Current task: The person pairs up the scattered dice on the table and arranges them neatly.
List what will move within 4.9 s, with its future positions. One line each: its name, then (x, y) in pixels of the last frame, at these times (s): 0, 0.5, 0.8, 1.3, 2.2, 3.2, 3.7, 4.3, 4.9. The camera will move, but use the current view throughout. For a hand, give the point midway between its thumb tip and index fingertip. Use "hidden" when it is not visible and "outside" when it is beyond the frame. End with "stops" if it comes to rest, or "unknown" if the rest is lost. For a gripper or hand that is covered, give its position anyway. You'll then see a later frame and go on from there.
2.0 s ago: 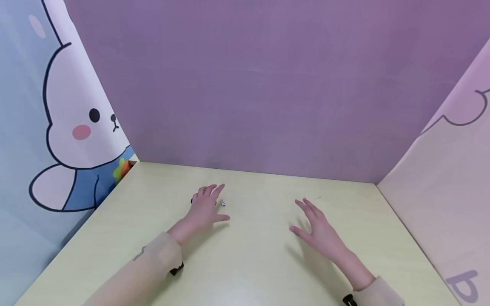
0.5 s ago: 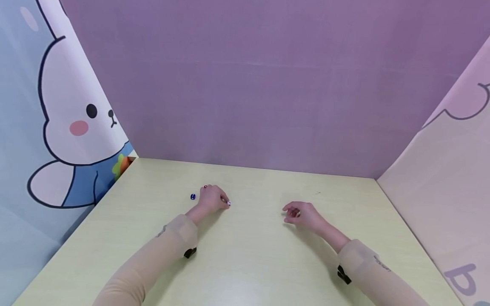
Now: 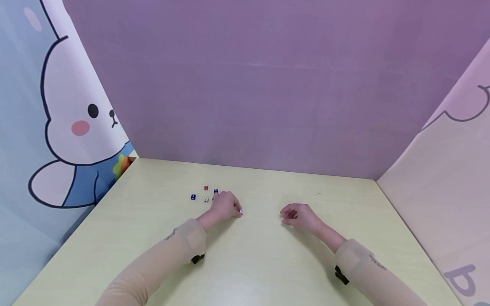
white die: (242, 212) (256, 217) (264, 218) (276, 219) stops
white die: (206, 200) (206, 200) (206, 200) (206, 200) (206, 200) (206, 200) (208, 201) (219, 209) (241, 217)
left hand: (240, 215) (254, 220) (263, 221) (274, 222) (263, 209) (206, 197) (206, 202) (218, 210) (240, 219)

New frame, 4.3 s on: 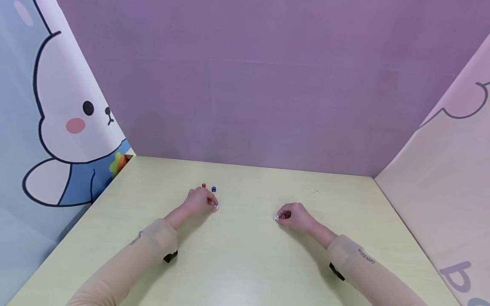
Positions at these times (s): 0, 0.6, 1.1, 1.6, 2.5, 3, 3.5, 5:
white die: (217, 207) (238, 215) (254, 217) (267, 215) (272, 215) stops
left hand: (215, 208) (238, 217) (254, 218) (267, 217) (270, 217) (256, 199) (228, 186) (219, 192)

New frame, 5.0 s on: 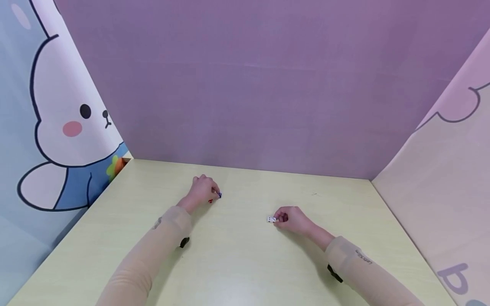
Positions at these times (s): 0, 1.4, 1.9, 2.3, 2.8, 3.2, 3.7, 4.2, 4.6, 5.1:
blue die: (219, 196) (240, 215) (254, 226) (266, 231) (275, 231) stops
left hand: (217, 195) (238, 215) (252, 228) (264, 233) (273, 232) (273, 230) (259, 219) (229, 202) (202, 196) (187, 198)

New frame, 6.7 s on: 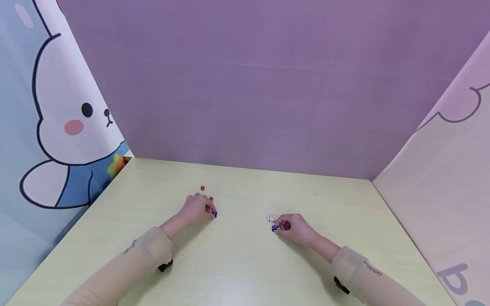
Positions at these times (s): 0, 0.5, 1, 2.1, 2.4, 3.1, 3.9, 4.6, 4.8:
blue die: (214, 214) (225, 219) (241, 223) (269, 228) stops
left hand: (213, 216) (224, 221) (239, 226) (267, 230) (267, 229) (265, 217) (231, 190) (210, 197) (208, 200)

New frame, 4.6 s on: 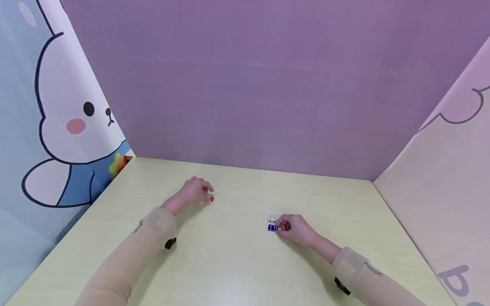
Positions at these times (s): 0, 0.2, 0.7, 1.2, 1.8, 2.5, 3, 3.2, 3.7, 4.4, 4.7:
red die: (211, 199) (211, 199) (213, 201) (217, 206) (226, 216) (239, 229) (253, 235) (260, 236) (272, 238) (276, 236) (276, 237)
left hand: (211, 197) (209, 200) (211, 202) (215, 209) (224, 219) (239, 232) (252, 239) (259, 240) (272, 242) (274, 240) (269, 236)

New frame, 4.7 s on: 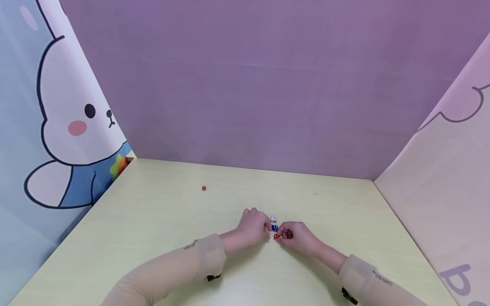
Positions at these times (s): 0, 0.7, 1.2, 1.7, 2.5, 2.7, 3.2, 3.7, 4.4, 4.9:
red die: (204, 189) (204, 189) hidden hidden (203, 189) (205, 190) (216, 194) (227, 202) (244, 220) (253, 229)
left hand: (269, 236) (245, 201) (223, 183) (209, 186) (202, 191) (203, 192) (214, 197) (226, 205) (242, 222) (251, 232)

